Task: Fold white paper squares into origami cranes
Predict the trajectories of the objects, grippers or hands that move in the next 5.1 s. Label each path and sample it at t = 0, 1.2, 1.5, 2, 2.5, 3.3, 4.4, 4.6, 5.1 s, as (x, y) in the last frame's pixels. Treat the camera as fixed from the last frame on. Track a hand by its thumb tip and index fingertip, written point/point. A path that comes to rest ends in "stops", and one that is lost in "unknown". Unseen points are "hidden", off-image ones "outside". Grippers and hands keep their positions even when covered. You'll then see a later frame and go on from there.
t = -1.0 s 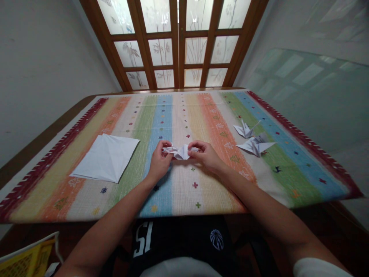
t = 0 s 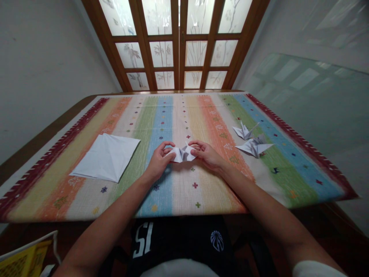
white origami crane: (183, 155) (187, 155) (187, 154) (209, 130) (239, 132) stops
creased white paper square: (107, 157) (107, 157) (107, 157) (107, 157) (108, 157) (174, 150) (184, 152) (182, 153) (177, 154)
left hand: (178, 154)/(174, 147) (181, 155)/(176, 150) (179, 155)/(173, 151) (163, 147)/(162, 145) (141, 148)/(142, 146) (187, 173)/(190, 151) (167, 152)/(170, 153) (174, 156)/(176, 155) (179, 161)/(178, 162)
right hand: (190, 152)/(189, 146) (196, 153)/(193, 148) (196, 150)/(193, 145) (218, 128)/(215, 129) (239, 132)/(247, 131) (197, 155)/(189, 155) (198, 169)/(190, 159) (197, 163)/(188, 159) (190, 151)/(188, 149)

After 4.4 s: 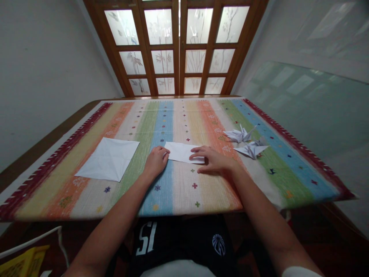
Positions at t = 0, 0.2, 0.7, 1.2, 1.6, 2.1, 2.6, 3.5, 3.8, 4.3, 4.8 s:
creased white paper square: (184, 153) (182, 154) (178, 155) (179, 155) (179, 155) (182, 154) (180, 150) (180, 147) (184, 148) (189, 158) (190, 160)
left hand: (168, 154)/(171, 155) (175, 158)/(176, 157) (180, 163)/(179, 163) (179, 164)/(180, 164) (182, 166)/(181, 163) (172, 147)/(166, 141) (173, 151)/(172, 144) (176, 153)/(177, 146) (180, 158)/(180, 150) (182, 164)/(183, 159) (185, 165)/(187, 153)
right hand: (198, 171)/(190, 160) (196, 165)/(188, 161) (190, 153)/(188, 151) (189, 158)/(186, 151) (192, 150)/(188, 152) (195, 150)/(189, 139) (190, 160)/(188, 155) (191, 156)/(190, 155) (190, 155)/(190, 146) (191, 151)/(188, 152) (189, 153)/(188, 153)

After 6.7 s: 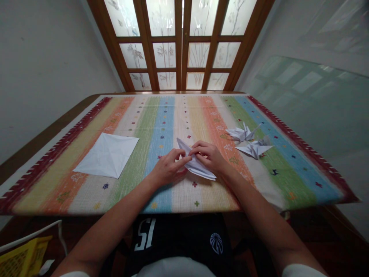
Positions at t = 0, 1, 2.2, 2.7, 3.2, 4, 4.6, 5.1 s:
creased white paper square: (195, 162) (191, 164) (185, 152) (185, 156) (185, 159) stops
left hand: (185, 166)/(191, 159) (180, 171)/(182, 167) (182, 163)/(184, 156) (180, 165)/(182, 162) (179, 161)/(182, 157) (179, 162)/(181, 153) (179, 162)/(183, 155) (179, 162)/(181, 157)
right hand: (196, 154)/(189, 158) (195, 160)/(192, 163) (188, 156)/(184, 151) (190, 166)/(189, 164) (189, 158)/(186, 153) (191, 155)/(187, 148) (189, 155)/(186, 155) (191, 155)/(188, 156)

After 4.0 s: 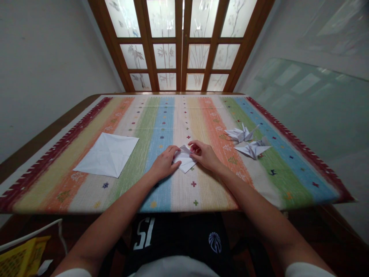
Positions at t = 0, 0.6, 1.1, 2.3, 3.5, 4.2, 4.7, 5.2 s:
left hand: (179, 162)/(181, 153) (179, 162)/(182, 155) (178, 162)/(181, 157) (173, 160)/(178, 158) (175, 156)/(177, 147) (181, 155)/(176, 147) (181, 156)/(177, 152) (181, 156)/(175, 149)
right hand: (191, 155)/(187, 148) (189, 155)/(185, 155) (190, 156)/(188, 156) (189, 160)/(189, 165) (191, 154)/(189, 154) (188, 157)/(189, 151) (186, 157)/(186, 154) (187, 154)/(188, 151)

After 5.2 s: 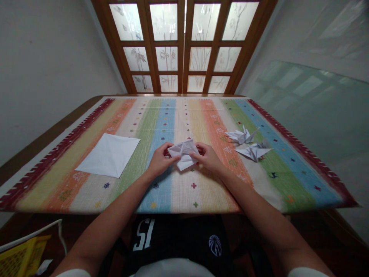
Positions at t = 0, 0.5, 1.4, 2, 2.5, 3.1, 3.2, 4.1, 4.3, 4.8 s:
creased white paper square: (184, 154) (184, 155) (184, 162) (184, 158) (184, 159) (182, 160) (182, 160) (185, 162) stops
left hand: (182, 157)/(176, 151) (181, 160)/(175, 154) (179, 165)/(182, 162) (179, 165)/(178, 162) (179, 166)/(180, 167) (178, 164)/(181, 154) (178, 165)/(181, 156) (180, 165)/(185, 160) (180, 165)/(185, 161) (179, 162)/(181, 159)
right hand: (188, 155)/(189, 152) (192, 154)/(192, 154) (191, 168)/(188, 168) (189, 163)/(189, 165) (190, 159)/(186, 156) (189, 160)/(186, 158) (188, 160)/(186, 160) (189, 161)/(185, 162) (190, 161)/(186, 162) (193, 156)/(189, 155)

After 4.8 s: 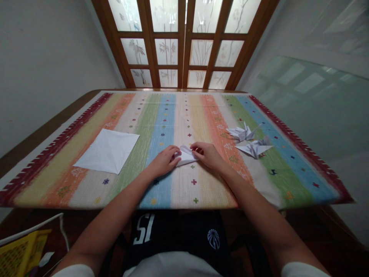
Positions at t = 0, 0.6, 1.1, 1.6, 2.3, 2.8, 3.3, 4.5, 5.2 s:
left hand: (178, 158)/(181, 155) (182, 168)/(184, 154) (184, 168)/(183, 148) (186, 169)/(182, 145) (182, 161)/(182, 145) (179, 161)/(182, 144) (178, 163)/(185, 147) (180, 152)/(181, 153) (184, 159)/(184, 152)
right hand: (192, 153)/(189, 152) (191, 153)/(191, 154) (190, 150)/(189, 147) (187, 153)/(190, 149) (183, 170)/(177, 151) (183, 159)/(182, 153) (188, 153)/(187, 149) (190, 158)/(186, 155) (187, 157)/(188, 157)

